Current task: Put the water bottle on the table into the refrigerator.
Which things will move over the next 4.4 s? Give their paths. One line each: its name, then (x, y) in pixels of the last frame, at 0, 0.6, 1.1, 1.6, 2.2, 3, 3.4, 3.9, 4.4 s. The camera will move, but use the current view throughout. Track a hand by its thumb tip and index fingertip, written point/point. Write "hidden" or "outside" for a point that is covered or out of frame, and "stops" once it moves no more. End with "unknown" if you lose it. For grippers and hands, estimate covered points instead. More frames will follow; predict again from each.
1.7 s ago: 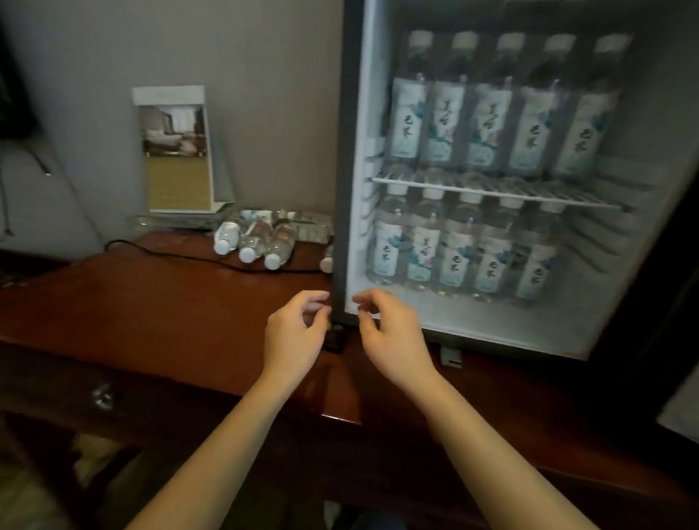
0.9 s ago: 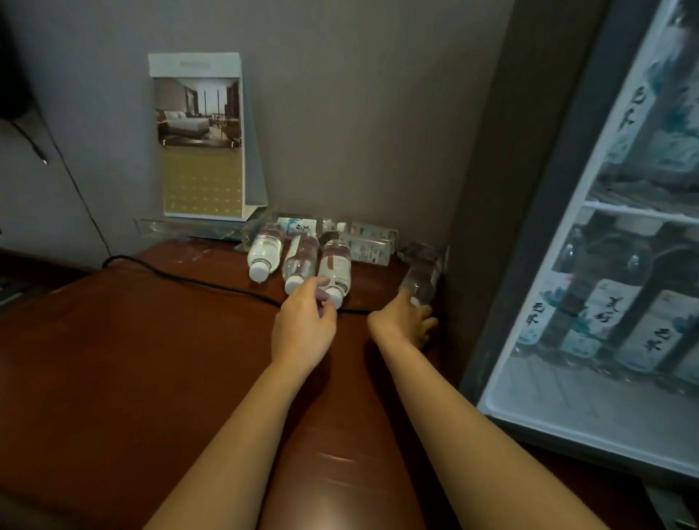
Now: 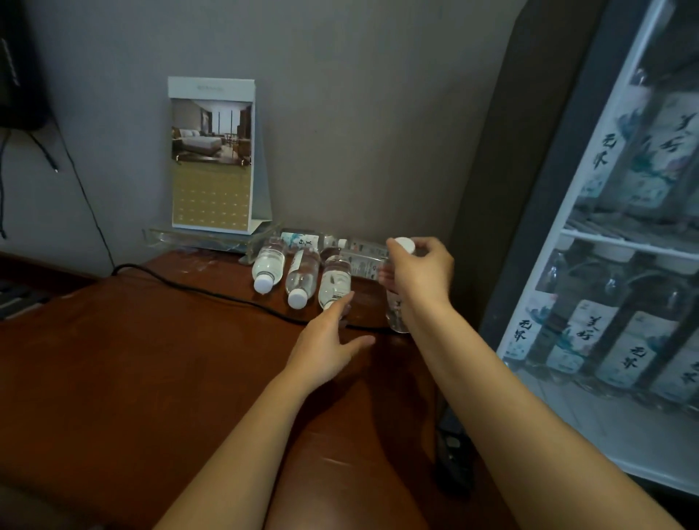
clear water bottle with white cap: (400, 288) (379, 331) (387, 343) (423, 407) outside hidden hidden hidden hidden
left hand: (375, 337)/(353, 288) (396, 350)/(390, 317) (381, 340)/(385, 329) (386, 371)/(406, 374) outside unknown
right hand: (394, 238)/(405, 239) (395, 251)/(390, 252) (366, 391)/(379, 337) (394, 450)/(413, 368) outside unknown

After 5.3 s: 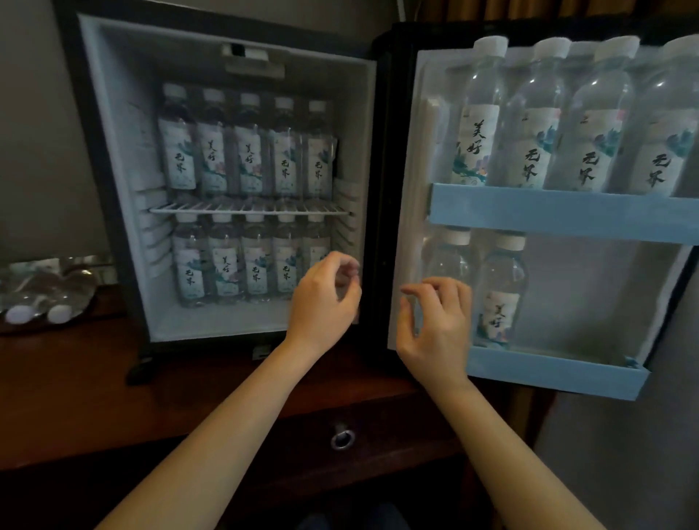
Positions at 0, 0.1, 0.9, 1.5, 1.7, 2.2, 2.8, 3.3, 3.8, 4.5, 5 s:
clear water bottle with white cap: (72, 297) (72, 297) (72, 297) (72, 297) (69, 291) (77, 284) (43, 285) (54, 313) (53, 325) (134, 345) (359, 314)
left hand: (356, 276)/(359, 269) (323, 280)/(327, 274) (39, 341)/(47, 336) (5, 328)/(13, 299) (21, 322)/(25, 296) (34, 326)/(23, 297) (56, 314)/(30, 288) (60, 331)/(74, 311) (52, 373)/(62, 336) (132, 403)/(141, 340) (359, 372)/(361, 317)
right hand: (409, 295)/(407, 288) (375, 293)/(372, 289) (87, 333)/(83, 328) (51, 325)/(68, 297) (44, 315)/(70, 288) (76, 273)/(75, 273) (28, 224)/(38, 241) (8, 244)/(44, 255) (28, 363)/(48, 318) (101, 395)/(124, 346) (333, 353)/(346, 319)

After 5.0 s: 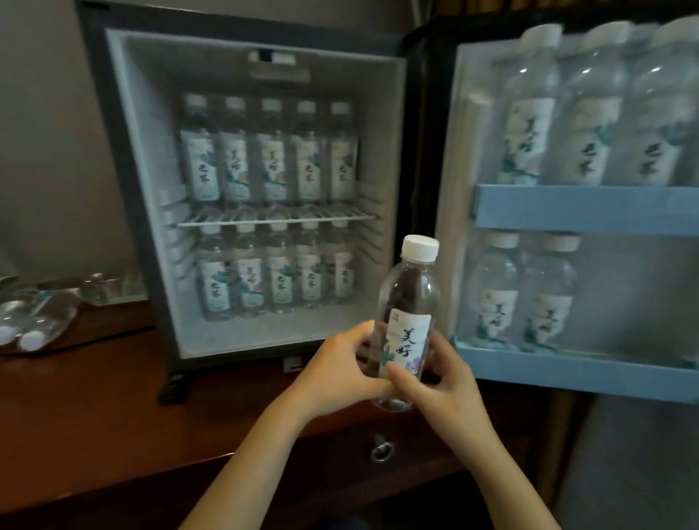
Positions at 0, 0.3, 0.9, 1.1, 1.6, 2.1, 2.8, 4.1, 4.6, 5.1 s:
clear water bottle with white cap: (405, 326) (559, 323) (647, 297) (620, 301) (599, 300) stops
clear water bottle with white cap: (51, 320) (51, 320) (51, 320) (51, 320) (51, 320) (51, 320) (51, 320) (50, 313) (56, 306) (84, 329)
left hand: (414, 389)/(410, 330) (567, 387)/(544, 323) (592, 317)/(607, 276) (569, 302)/(584, 270) (542, 304)/(552, 279) (537, 324)/(549, 298) (291, 334)/(299, 314) outside (63, 338)/(32, 303) (83, 358)/(89, 329)
right hand: (383, 368)/(393, 332) (515, 365)/(532, 330) (607, 332)/(637, 308) (586, 332)/(615, 310) (575, 335)/(599, 313) (582, 343)/(628, 292) (319, 327)/(314, 323) (25, 344)/(31, 336) (62, 280)/(45, 278) (77, 283)/(46, 290)

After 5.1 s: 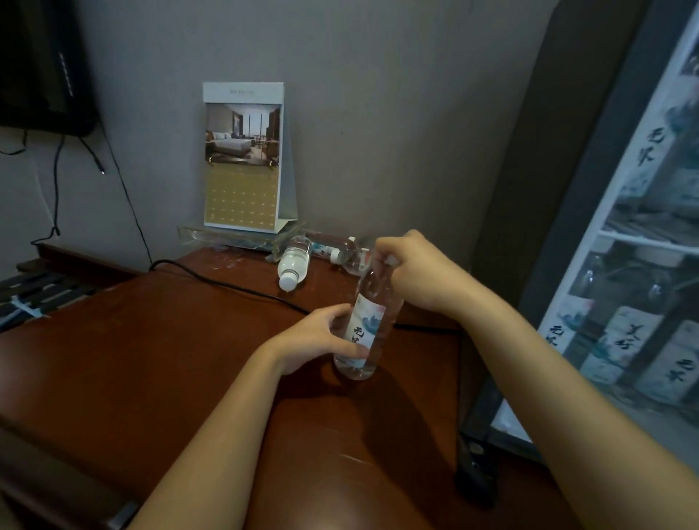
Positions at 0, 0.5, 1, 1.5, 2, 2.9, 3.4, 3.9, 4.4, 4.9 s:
clear water bottle with white cap: (368, 317) (377, 342) outside hidden hidden hidden hidden hidden hidden hidden
left hand: (366, 357)/(373, 319) (375, 394)/(382, 343) outside/(505, 485) unknown
right hand: (397, 270)/(372, 270) (351, 375)/(370, 328) outside/(464, 457) unknown

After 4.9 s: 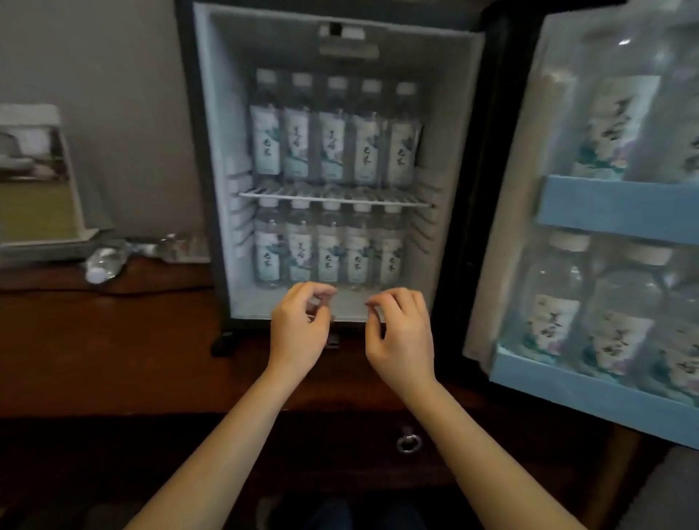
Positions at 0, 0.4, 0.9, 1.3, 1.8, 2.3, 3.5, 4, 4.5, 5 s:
clear water bottle with white cap: (107, 262) (107, 262) (107, 262) (102, 259) (104, 252) (130, 275) (177, 234) (301, 202) (372, 201) (391, 148)
left hand: (322, 303)/(336, 292) (152, 325)/(166, 311) (96, 299)/(75, 281) (71, 287)/(53, 261) (89, 289)/(77, 260) (137, 290)/(133, 268) (182, 248)/(180, 225) (308, 214)/(307, 192) (386, 228)/(375, 187) (396, 187)/(385, 149)
right hand: (376, 308)/(372, 307) (221, 323)/(218, 319) (115, 275)/(121, 256) (85, 281)/(83, 268) (98, 244)/(102, 240) (93, 223)/(106, 223) (165, 284)/(184, 249) (284, 251)/(301, 224) (354, 251)/(369, 219) (370, 201)/(386, 166)

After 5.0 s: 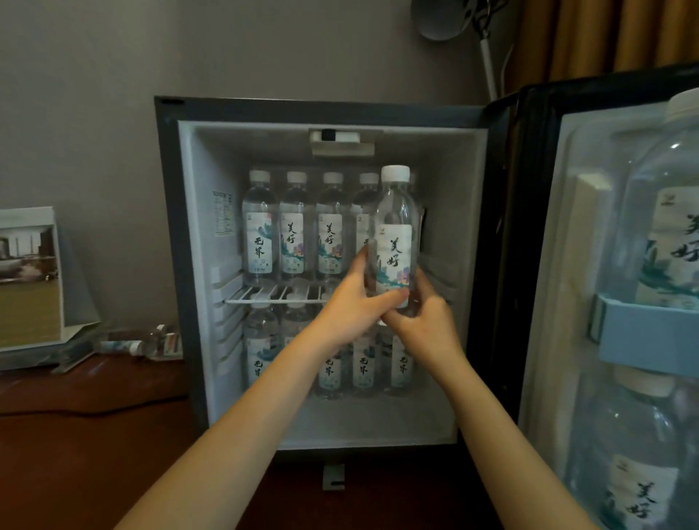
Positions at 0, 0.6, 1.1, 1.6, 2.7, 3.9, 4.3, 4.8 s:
clear water bottle with white cap: (164, 346) (164, 346) (164, 346) (164, 346) (164, 346) (164, 354) (152, 371) (144, 379)
left hand: (405, 292)/(388, 247) (407, 270)/(390, 233) (401, 268)/(373, 255) (386, 269)/(370, 263) (96, 411)/(107, 406) (90, 385)/(99, 382) stops
right hand: (375, 308)/(391, 265) (379, 283)/(394, 245) (382, 287)/(397, 271) (385, 297)/(409, 270) (115, 409)/(109, 414) (137, 354)/(173, 329) (121, 364)/(157, 347) (141, 395)/(155, 360)

